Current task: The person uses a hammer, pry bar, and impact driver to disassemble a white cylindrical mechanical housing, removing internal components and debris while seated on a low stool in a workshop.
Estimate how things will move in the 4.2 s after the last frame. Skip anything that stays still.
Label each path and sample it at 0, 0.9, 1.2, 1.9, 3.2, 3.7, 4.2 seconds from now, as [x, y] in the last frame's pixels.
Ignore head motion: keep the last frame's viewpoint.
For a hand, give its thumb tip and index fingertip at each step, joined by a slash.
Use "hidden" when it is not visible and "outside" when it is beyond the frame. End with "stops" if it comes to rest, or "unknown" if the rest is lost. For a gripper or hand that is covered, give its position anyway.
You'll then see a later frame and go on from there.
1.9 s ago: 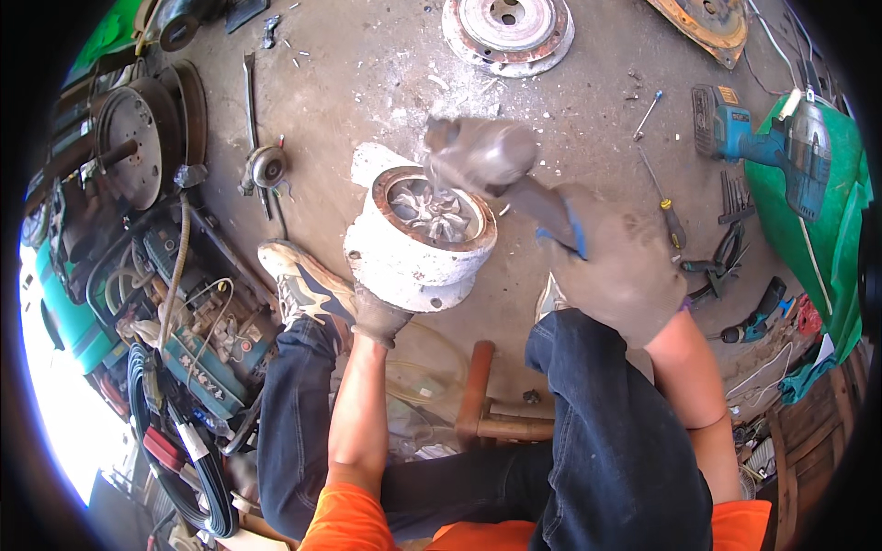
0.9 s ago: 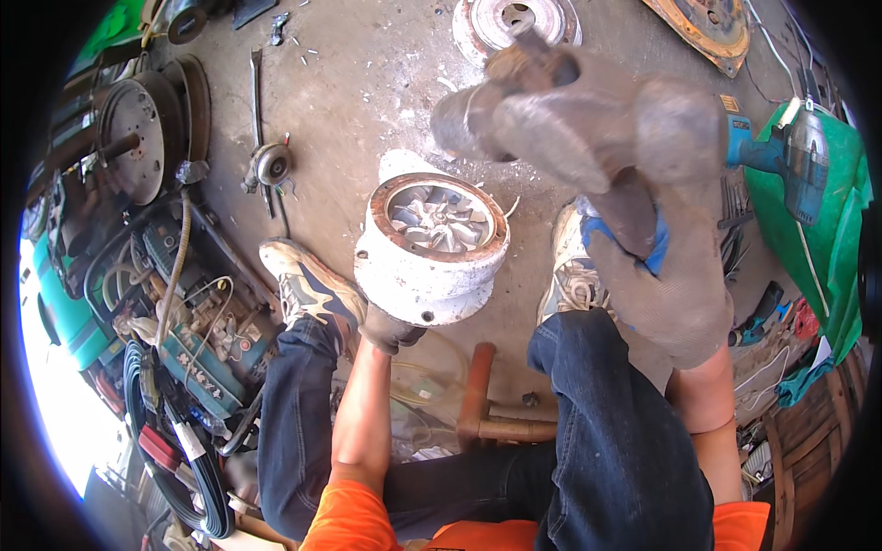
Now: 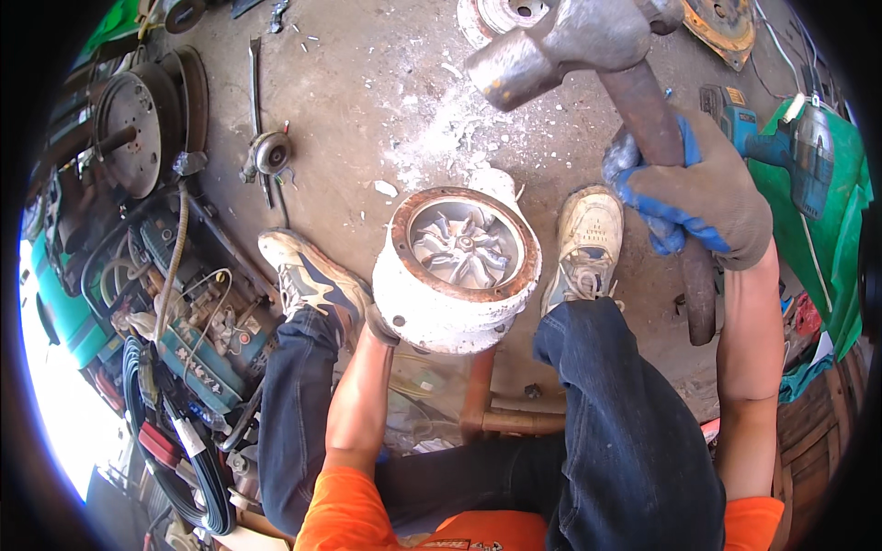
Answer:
white pump housing with impeller: [456, 266] [437, 270] [422, 235] [423, 246] [450, 230] [439, 232] [437, 227]
ball-peen hammer: [637, 103] [657, 180] [664, 217] [674, 284] [668, 278] stops
left hand: [387, 269]/[416, 244] [381, 266]/[425, 258] [379, 252]/[422, 256] [401, 277]/[443, 256] [431, 277]/[433, 231] [423, 285]/[422, 244] [443, 278]/[435, 243]
right hand: [620, 197]/[616, 189] [641, 230]/[639, 227] [651, 250]/[649, 249] [664, 316]/[660, 313] [508, 237]/[509, 242] [494, 217]/[478, 225] [492, 211]/[473, 240]

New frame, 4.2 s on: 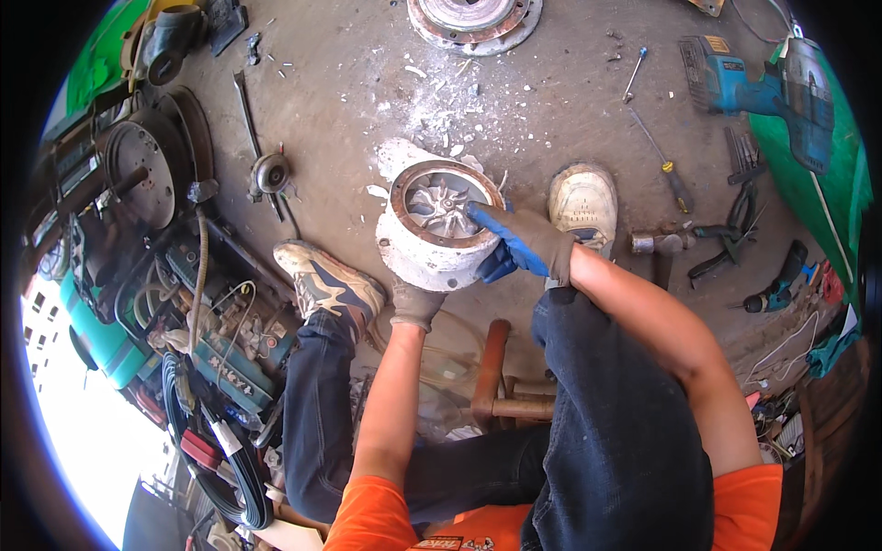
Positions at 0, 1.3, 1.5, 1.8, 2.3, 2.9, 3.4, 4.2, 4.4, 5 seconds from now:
white pump housing with impeller: [438, 222] [438, 258] [436, 260] [422, 268] [380, 251] [345, 266] [284, 298] [314, 321] [321, 312] [357, 289]
white debris flakes: [438, 107] [438, 107] [438, 107] [438, 107] [438, 107] [438, 107] [438, 107] [440, 101] [412, 118] [391, 53]
left hand: [449, 270]/[438, 237] [443, 298]/[435, 269] [440, 294]/[432, 267] [410, 300]/[413, 271] [376, 264]/[419, 251] [338, 293]/[384, 279] [294, 346]/[338, 312] [324, 368]/[356, 326] [330, 352]/[362, 314] [362, 329]/[390, 288]
right hand: [475, 202]/[466, 231] [473, 232]/[475, 273] [468, 232]/[474, 270] [496, 241]/[499, 259] [447, 308]/[430, 252] [512, 202]/[518, 191] [451, 278]/[424, 261] [386, 180]/[362, 152] [433, 199]/[401, 177] [507, 178]/[464, 164]

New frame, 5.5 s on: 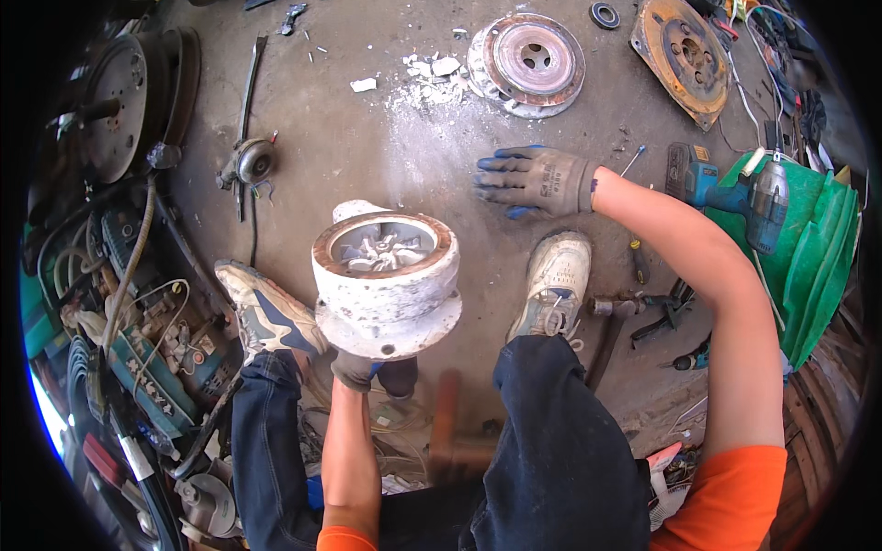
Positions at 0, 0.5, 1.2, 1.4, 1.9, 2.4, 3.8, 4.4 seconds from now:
white pump housing with impeller: [386, 280] [422, 239] [365, 250] [374, 258] [348, 239] [335, 191] [393, 231] [391, 232]
yellow and black screwdriver: [635, 248] [635, 248] [635, 248] [635, 248] [635, 248] [635, 248] [624, 241] [520, 268]
left hand: [382, 325]/[382, 295] [421, 282]/[404, 237] [395, 290]/[374, 249] [384, 296]/[373, 255] [341, 265]/[341, 234] [330, 206]/[337, 188] [370, 185]/[375, 181] [363, 186]/[373, 178]
right hand: [502, 210]/[472, 188] [527, 214]/[528, 196] [493, 221]/[488, 213] [490, 211]/[481, 211] [593, 267]/[585, 256] [592, 303]/[596, 286] [633, 282]/[645, 264] [563, 300]/[550, 256]

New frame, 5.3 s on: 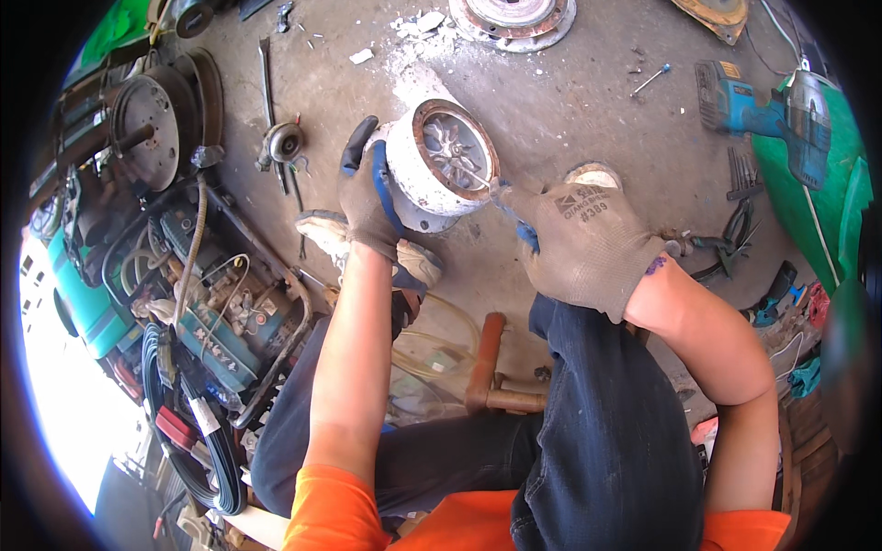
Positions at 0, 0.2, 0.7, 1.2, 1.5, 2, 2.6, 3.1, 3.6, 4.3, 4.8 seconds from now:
yellow and black screwdriver: [492, 190] [493, 197] [497, 191] [496, 180] [493, 188] [504, 198] [676, 185] [673, 184] hidden hidden hidden
long steel pry bar: [270, 113] [270, 113] [270, 113] [270, 113] [270, 113] [270, 113] [278, 111] [242, 144] [335, 15] [675, 104] [673, 78]
left hand: [378, 140]/[381, 123] [376, 140]/[376, 119] [380, 144]/[377, 124] [376, 142]/[374, 122] [376, 141]/[374, 119] [374, 141]/[371, 121] [266, 187]/[266, 188] [235, 206]/[228, 202] [206, 47]/[217, 18] [366, 139]/[372, 130] [365, 149]/[368, 133]
right hand: [537, 240]/[520, 200] [527, 257]/[508, 209] [535, 236]/[518, 196] [525, 228]/[517, 208] [522, 241]/[510, 206] [518, 223]/[513, 189] [669, 216]/[681, 182] [678, 203]/[693, 183] [490, 29]/outside [704, 47]/[665, 101] [701, 32]/[657, 70]

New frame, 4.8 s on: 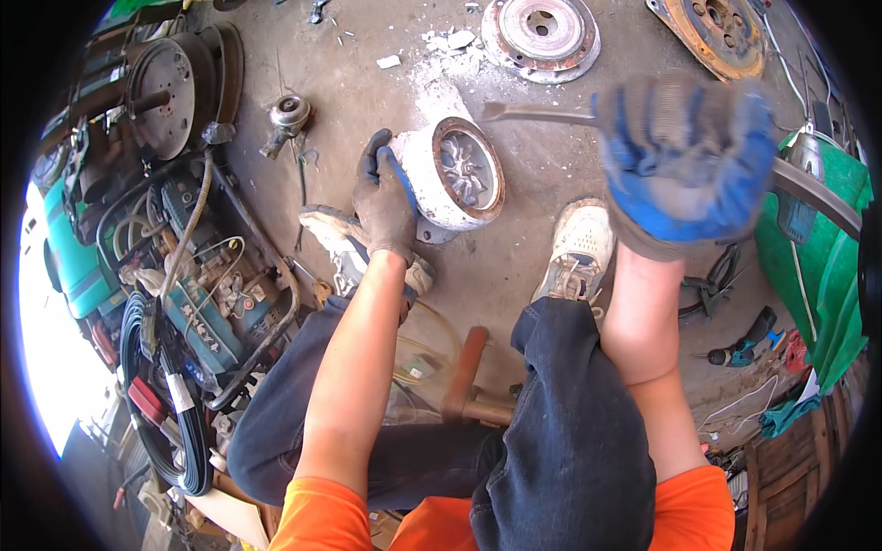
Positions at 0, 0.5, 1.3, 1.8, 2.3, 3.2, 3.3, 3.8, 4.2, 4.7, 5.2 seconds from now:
long steel pry bar: [682, 138] [640, 142] [650, 127] [682, 126] [665, 127] [629, 100] [625, 90] [677, 100] [665, 94] [688, 117] [634, 114]
right hand: [716, 104]/[670, 134] [630, 98]/[606, 137] [625, 93]/[585, 104] [722, 94]/[684, 123] [653, 83]/[619, 100] [604, 61]/[576, 72] [587, 63]/[561, 79] [663, 66]/[626, 73] [639, 64]/[599, 77] [687, 81]/[651, 102] [559, 82]/[538, 86]

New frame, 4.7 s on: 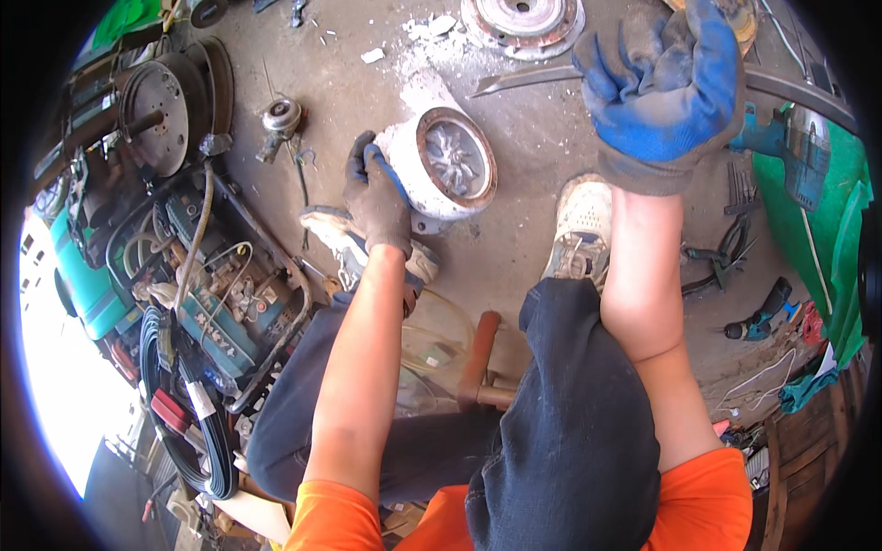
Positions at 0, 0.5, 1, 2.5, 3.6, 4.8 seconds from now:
long steel pry bar: [668, 73] [613, 77] [617, 91] [602, 90] [621, 104] [606, 105]
left hand: [370, 153]/[373, 142] [372, 147]/[375, 136] [369, 135]/[374, 127] [371, 132]/[372, 125] [375, 136]/[376, 132] [378, 128]/[380, 125]
right hand: [665, 36]/[631, 64] [536, 54]/[516, 60] [553, 54]/[529, 101] [605, 16]/[578, 80] [662, 46]/[633, 118] [542, 70]/[540, 118]

